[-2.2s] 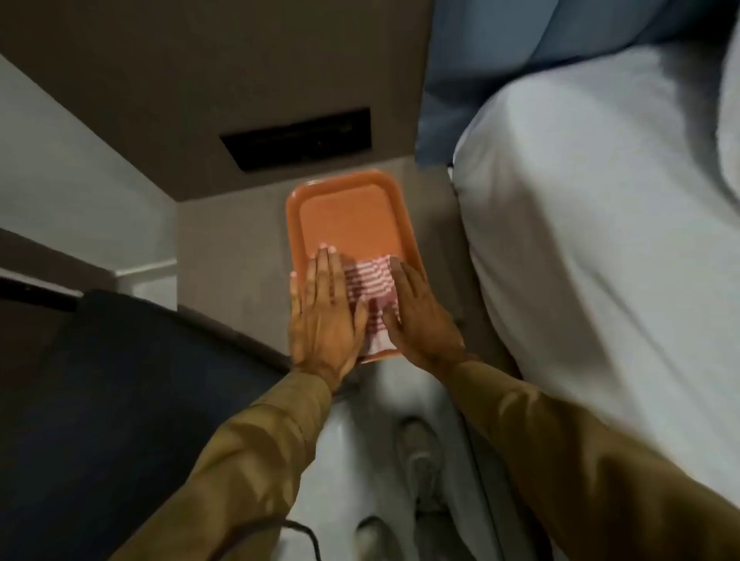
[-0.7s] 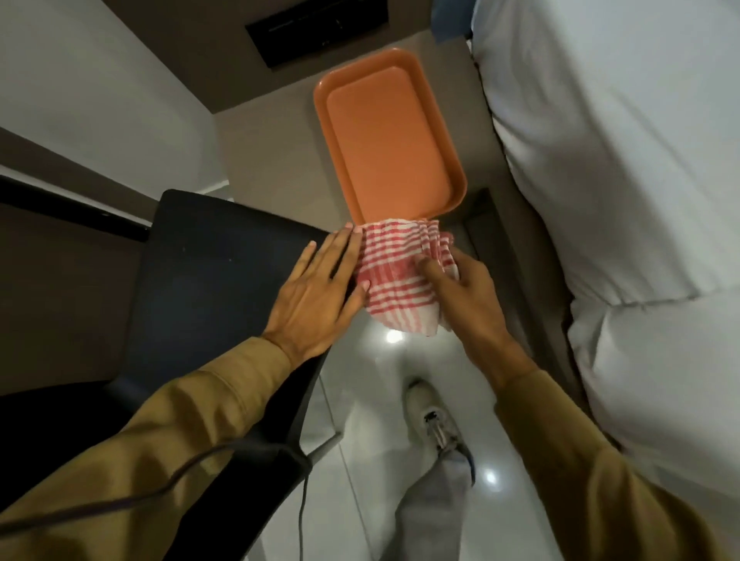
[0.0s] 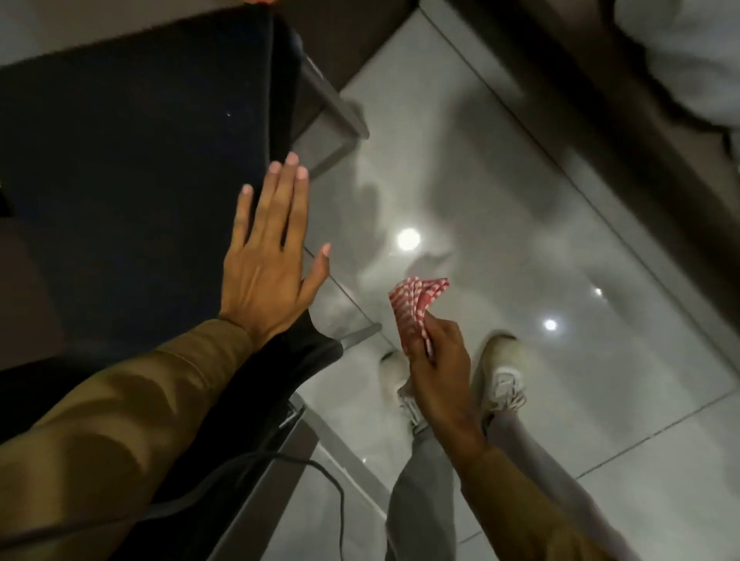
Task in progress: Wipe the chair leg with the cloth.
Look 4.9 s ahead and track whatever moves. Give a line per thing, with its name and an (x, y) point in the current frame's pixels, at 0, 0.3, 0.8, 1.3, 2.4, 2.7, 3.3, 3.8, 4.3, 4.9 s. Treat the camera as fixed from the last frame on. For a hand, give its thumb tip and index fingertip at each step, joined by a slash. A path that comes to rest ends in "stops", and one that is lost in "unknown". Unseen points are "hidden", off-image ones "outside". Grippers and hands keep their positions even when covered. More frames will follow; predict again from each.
red and white checkered cloth: (414, 303) (394, 337) (351, 334) (343, 335) (370, 323) (343, 330) (349, 329) (368, 322) (362, 325) (353, 324)
right hand: (415, 330)/(414, 318) (387, 365)/(385, 351) (348, 362)/(343, 345) (353, 363)/(348, 355) (374, 338)/(365, 341) (349, 365)/(341, 341) (359, 358)/(345, 344) (376, 336)/(369, 337) (364, 352)/(357, 336) (356, 352)/(342, 350)

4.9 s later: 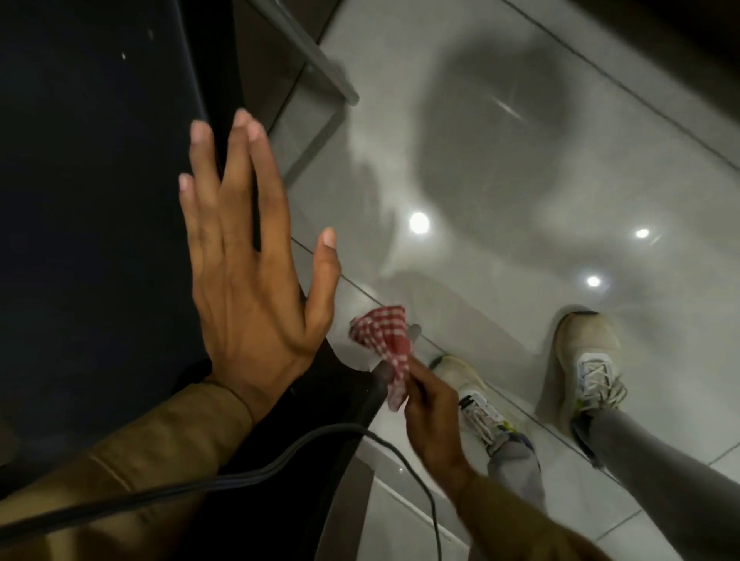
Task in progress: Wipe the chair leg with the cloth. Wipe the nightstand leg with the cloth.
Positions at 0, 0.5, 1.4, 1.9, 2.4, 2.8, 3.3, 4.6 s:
red and white checkered cloth: (387, 340) (386, 347) (456, 108) outside (322, 20) outside (308, 23) (319, 47)
left hand: (310, 223)/(232, 137) (322, 241)/(255, 156) outside unknown
right hand: (400, 377)/(381, 379) (396, 383)/(378, 363) (472, 134)/(464, 103) outside (325, 58)/(321, 58) outside (311, 56)/(305, 50) (346, 63)/(335, 68)

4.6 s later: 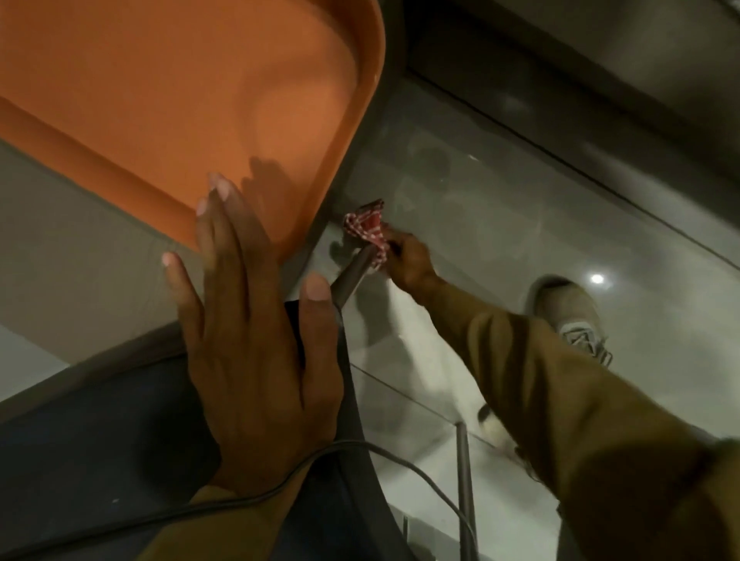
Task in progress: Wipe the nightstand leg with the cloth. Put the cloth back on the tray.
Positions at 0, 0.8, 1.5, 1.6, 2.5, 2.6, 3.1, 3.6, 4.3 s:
red and white checkered cloth: (368, 228) (367, 223) (350, 244) (362, 230) (370, 214) (379, 181) (217, 63) (277, 104) (228, 110)
left hand: (305, 279)/(233, 203) (308, 266)/(221, 182) (299, 265)/(209, 189) (300, 266)/(211, 193) (204, 224)/(133, 160) (85, 148)/(105, 123) (146, 98)/(144, 115) (261, 189)/(155, 162) (288, 162)/(175, 143)
right hand: (397, 243)/(384, 243) (380, 249)/(372, 239) (372, 282)/(362, 256) (381, 262)/(371, 242) (429, 216)/(359, 172) (450, 144)/(364, 127) outside (307, 13)/outside (304, 163)/(220, 44)

